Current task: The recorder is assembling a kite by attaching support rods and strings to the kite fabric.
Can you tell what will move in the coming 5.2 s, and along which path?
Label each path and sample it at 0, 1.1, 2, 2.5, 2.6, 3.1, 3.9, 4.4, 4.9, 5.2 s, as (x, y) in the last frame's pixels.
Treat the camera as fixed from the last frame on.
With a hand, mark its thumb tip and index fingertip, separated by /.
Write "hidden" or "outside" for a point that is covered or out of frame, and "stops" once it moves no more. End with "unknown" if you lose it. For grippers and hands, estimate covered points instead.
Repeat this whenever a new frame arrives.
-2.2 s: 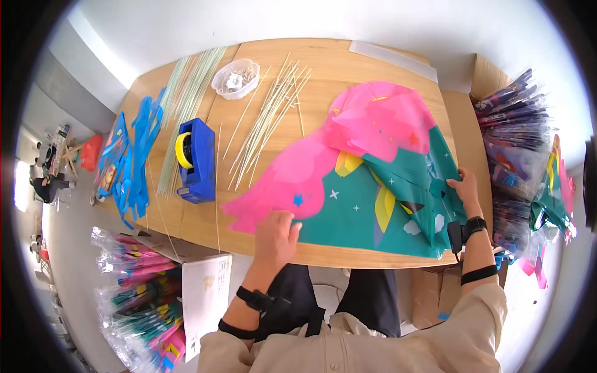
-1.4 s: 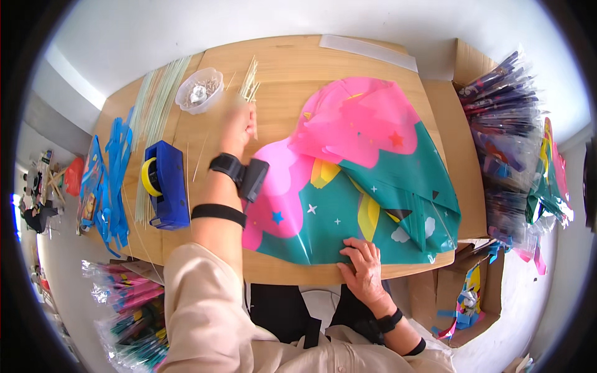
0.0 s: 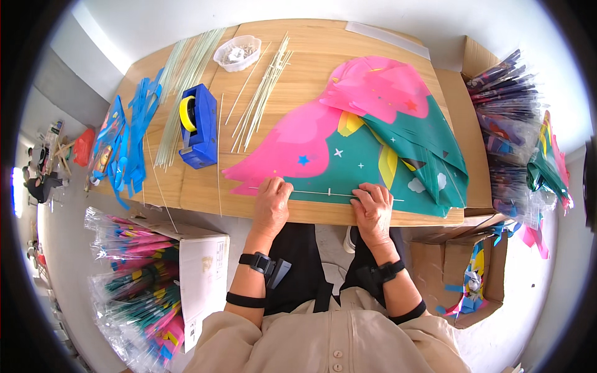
long thin stick: (219, 154) (219, 154) (219, 154) (219, 154) (219, 154) (219, 154) (219, 154) (223, 156) (243, 181) (232, 227)
left hand: (284, 194)/(289, 191) (283, 194)/(286, 190) (282, 192)/(286, 189) (313, 195)/(316, 191) (318, 195)/(319, 193) (320, 195)/(323, 194) (322, 195)/(324, 194) (222, 200)/(215, 199) (238, 240)/(239, 244) (195, 235)/(197, 234)
right hand: (356, 202)/(358, 193) (346, 197)/(347, 194) (344, 197)/(344, 190) (347, 197)/(349, 193) (346, 197)/(348, 194) (347, 197)/(348, 193) (346, 197)/(348, 193) (346, 200)/(350, 193) (234, 209)/(237, 216) (234, 258)/(238, 264)

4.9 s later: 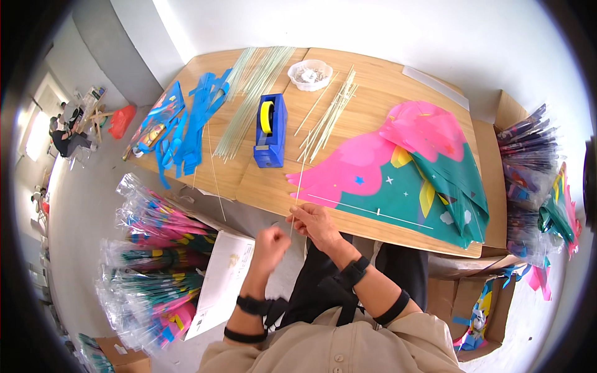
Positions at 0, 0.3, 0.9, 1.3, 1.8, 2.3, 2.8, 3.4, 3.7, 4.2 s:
long thin stick: (298, 189) (280, 228) (274, 226) (273, 225) (275, 223) (283, 195) (280, 180) stops
long strip of clear tape: hidden hidden (266, 142) (258, 157) (266, 228) (260, 219) (259, 222) (259, 224) (258, 216) (304, 237)
left hand: (288, 240)/(286, 244) (248, 226)/(249, 226) (264, 142)/(263, 142) (255, 173)/(252, 179) (269, 301)/(267, 302) (249, 303)/(248, 304) (255, 306)/(254, 305) (252, 306)/(251, 307) (251, 306)/(251, 307) (249, 294)/(250, 292)
right hand: (292, 211)/(292, 218) (282, 255)/(284, 261) (277, 251)/(279, 258) (275, 251)/(277, 256) (275, 251)/(278, 258) (282, 205)/(283, 211) (269, 155)/(269, 158) (270, 156)/(270, 164) (266, 159)/(267, 162) (358, 178)/(362, 177)

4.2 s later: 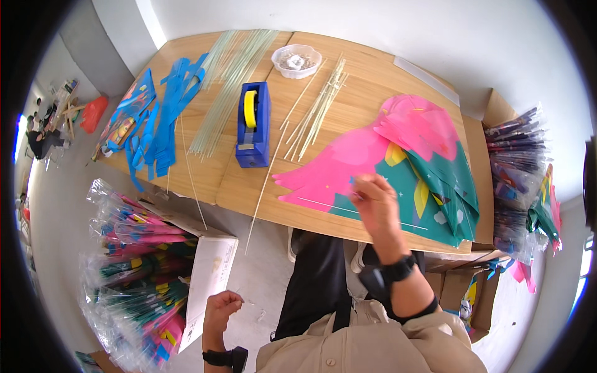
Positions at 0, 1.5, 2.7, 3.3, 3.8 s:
long strip of clear tape: (298, 244) (363, 215) stops
left hand: (241, 304)/(242, 302) (285, 193)/(284, 191) (280, 192)/(278, 185) stops
right hand: (359, 181)/(364, 180) (429, 230)/(432, 234) stops

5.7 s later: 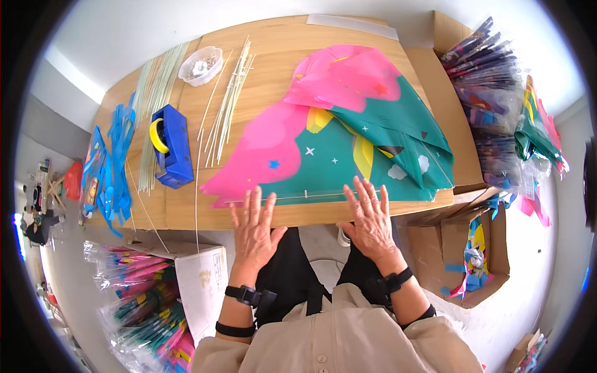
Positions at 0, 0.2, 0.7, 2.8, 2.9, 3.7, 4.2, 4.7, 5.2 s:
small piece of clear tape: hidden hidden hidden (168, 172) (167, 172) (239, 177) (297, 182) stops
left hand: (279, 226)/(267, 194) (284, 227)/(274, 194) (164, 185)/(159, 180) (161, 170)/(151, 165) (160, 172)/(149, 167) (180, 189)/(174, 194) (300, 187)/(295, 183) stops
right hand: (348, 220)/(355, 186) (338, 229)/(347, 190) (334, 223)/(344, 209) (321, 210)/(331, 215) (321, 210)/(331, 215) (320, 211)/(329, 215) (331, 213)/(335, 213) (332, 213)/(331, 206) (327, 213)/(326, 199)

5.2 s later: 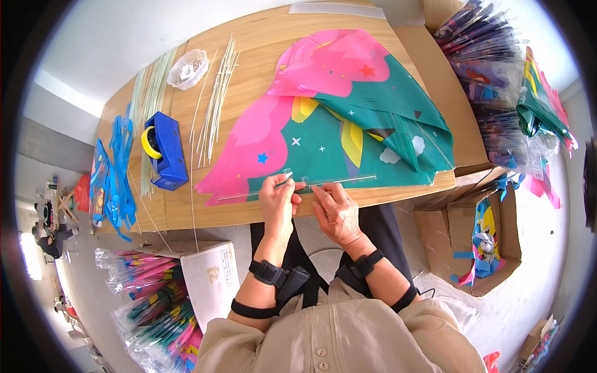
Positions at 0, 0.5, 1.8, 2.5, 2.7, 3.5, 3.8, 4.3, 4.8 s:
pink and green kite sheet: (290, 152) (290, 152) (290, 152) (290, 152) (290, 152) (290, 152) (289, 151) (334, 77) (352, 87)
small piece of clear tape: (287, 173) (290, 171) (284, 186) (285, 189) (284, 187) hidden hidden hidden hidden
left hand: (291, 178)/(289, 177) (295, 179)/(290, 175) (271, 182)/(281, 191) (275, 188)/(279, 189) (273, 196)/(269, 179) (218, 206)/(206, 195) (211, 194)/(207, 199) (215, 144)/(214, 145) (221, 124)/(217, 126)
right hand: (319, 203)/(316, 189) (310, 209)/(314, 184) (305, 221)/(305, 185) (298, 226)/(294, 193) (298, 228)/(297, 192) (306, 228)/(308, 182) (314, 214)/(318, 174) (383, 113)/(389, 117) (395, 102)/(402, 104)

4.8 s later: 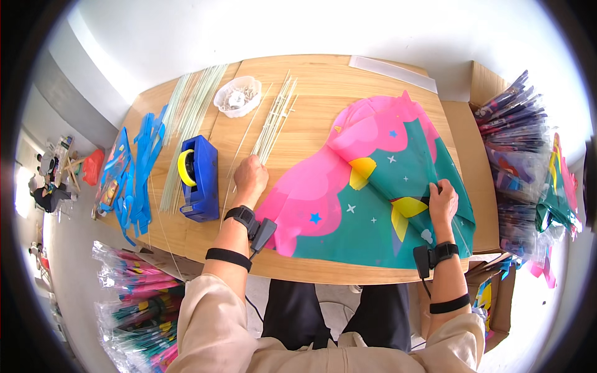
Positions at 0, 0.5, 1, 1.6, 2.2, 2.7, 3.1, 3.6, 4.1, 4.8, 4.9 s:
pink and green kite sheet: (396, 160) (392, 175) stops
thin rod with white connector: hidden hidden (315, 224) (333, 247) (335, 250) stops
left hand: (261, 166)/(257, 166) (250, 184)/(248, 178) (248, 257)/(253, 252) (269, 251)/(274, 248) (298, 265)/(286, 245) (312, 269)/(299, 245) (310, 270)/(297, 246) stops
right hand: (433, 185)/(439, 189) (413, 211)/(419, 197) (372, 251)/(376, 239) (351, 250)/(354, 244) (360, 252)/(362, 250) (367, 250)/(370, 248) (368, 250)/(369, 247) (362, 251)/(362, 249) (351, 251)/(351, 249) stops

